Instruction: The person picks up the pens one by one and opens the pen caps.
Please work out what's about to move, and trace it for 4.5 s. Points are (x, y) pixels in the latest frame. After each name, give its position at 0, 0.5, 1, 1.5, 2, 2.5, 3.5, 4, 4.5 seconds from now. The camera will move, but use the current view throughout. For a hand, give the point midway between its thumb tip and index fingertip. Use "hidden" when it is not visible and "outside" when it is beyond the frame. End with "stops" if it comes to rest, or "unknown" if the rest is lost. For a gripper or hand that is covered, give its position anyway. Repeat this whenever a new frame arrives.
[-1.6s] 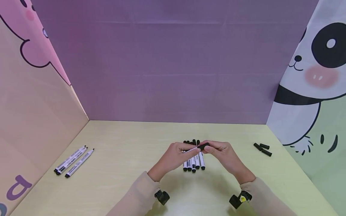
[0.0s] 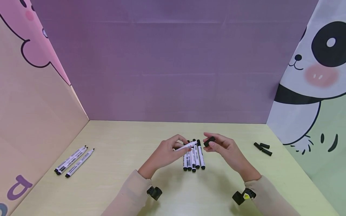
white marker pen: (184, 147) (181, 144) (177, 142) (167, 140) (156, 139) (141, 137) (108, 140) (98, 148) (91, 156)
black pen cap: (209, 142) (209, 141) (209, 141) (209, 140) (209, 140) (209, 141) (212, 141) (215, 140) (219, 139)
left hand: (184, 146) (179, 145) (174, 143) (165, 140) (153, 138) (138, 137) (107, 139) (98, 146) (91, 152)
right hand: (201, 138) (201, 139) (202, 142) (202, 142) (202, 143) (202, 143) (206, 143) (208, 143) (211, 141)

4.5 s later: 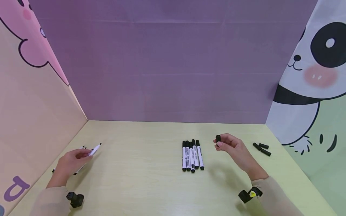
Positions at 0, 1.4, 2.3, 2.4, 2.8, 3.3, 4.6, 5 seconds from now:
white marker pen: (89, 157) (83, 166) stops
black pen cap: (218, 139) (220, 139) (225, 139) (227, 139) (233, 139) (245, 140) (264, 150) (266, 153)
left hand: (90, 153) (84, 157) (94, 153) (97, 153) (107, 151) (117, 149) (141, 153) (147, 154)
right hand: (211, 141) (213, 140) (219, 140) (220, 140) (227, 140) (238, 141) (259, 150) (261, 151)

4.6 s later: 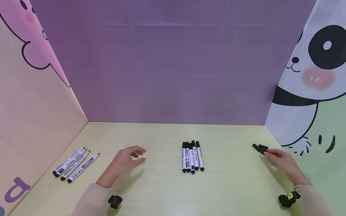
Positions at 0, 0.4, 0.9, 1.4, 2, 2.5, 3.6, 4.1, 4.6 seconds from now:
black pen cap: (263, 151) (265, 154) (266, 157) (268, 158) stops
left hand: (142, 154) (147, 155) (152, 155) (158, 155) (164, 155) (171, 154) (179, 152) (177, 152) (175, 152)
right hand: (258, 151) (260, 152) (260, 154) (261, 152) (254, 149) (242, 147) (221, 148) (219, 149) (216, 150)

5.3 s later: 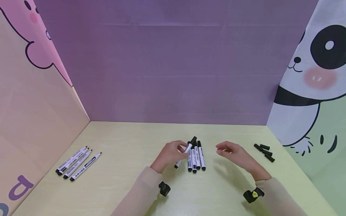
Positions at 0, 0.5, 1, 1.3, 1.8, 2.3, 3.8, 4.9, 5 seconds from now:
white marker pen: (185, 153) (193, 156) (196, 158) (196, 157) (195, 154) (194, 153) (193, 152) (188, 146) (186, 145)
black pen cap: (193, 140) (205, 144) (208, 147) (208, 147) (207, 146) (206, 146) (210, 143) (215, 140) (215, 140)
left hand: (183, 149) (191, 153) (193, 156) (193, 155) (196, 150) (197, 150) (197, 150) (185, 146) (184, 145)
right hand: (211, 148) (204, 146) (202, 146) (201, 145) (200, 145) (199, 145) (202, 142) (206, 139) (207, 140)

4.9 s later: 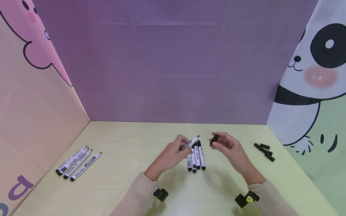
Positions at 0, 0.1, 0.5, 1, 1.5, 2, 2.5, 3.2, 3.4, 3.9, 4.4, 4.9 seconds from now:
white marker pen: (188, 146) (186, 144) (179, 144) (167, 144) (148, 141) (127, 147) (108, 154) (95, 161) (94, 162) stops
black pen cap: (215, 140) (215, 140) (216, 138) (215, 139) (216, 139) (219, 139) (220, 139) (223, 138) (225, 137) (229, 136) (236, 138) (246, 139)
left hand: (185, 145) (184, 144) (178, 143) (166, 141) (148, 137) (128, 141) (109, 148) (97, 155) (95, 156) (94, 156) (98, 151) (104, 148)
right hand: (206, 139) (207, 139) (209, 140) (209, 140) (211, 141) (214, 140) (215, 140) (218, 139) (219, 139) (223, 137) (229, 139) (240, 141)

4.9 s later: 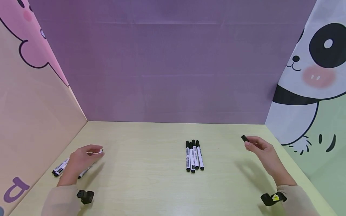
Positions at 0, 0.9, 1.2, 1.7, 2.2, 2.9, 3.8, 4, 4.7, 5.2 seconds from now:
black pen cap: (245, 139) (262, 145) (261, 148) (258, 149) (256, 150) (255, 152) hidden hidden (257, 153) (257, 153)
left hand: (101, 149) (113, 148) (121, 148) (126, 146) (134, 147) (141, 147) (161, 148) (165, 148) (176, 151) (182, 152)
right hand: (238, 141) (255, 146) (254, 149) (252, 150) (251, 150) (249, 149) (234, 146) (230, 145) (217, 146) (211, 147)

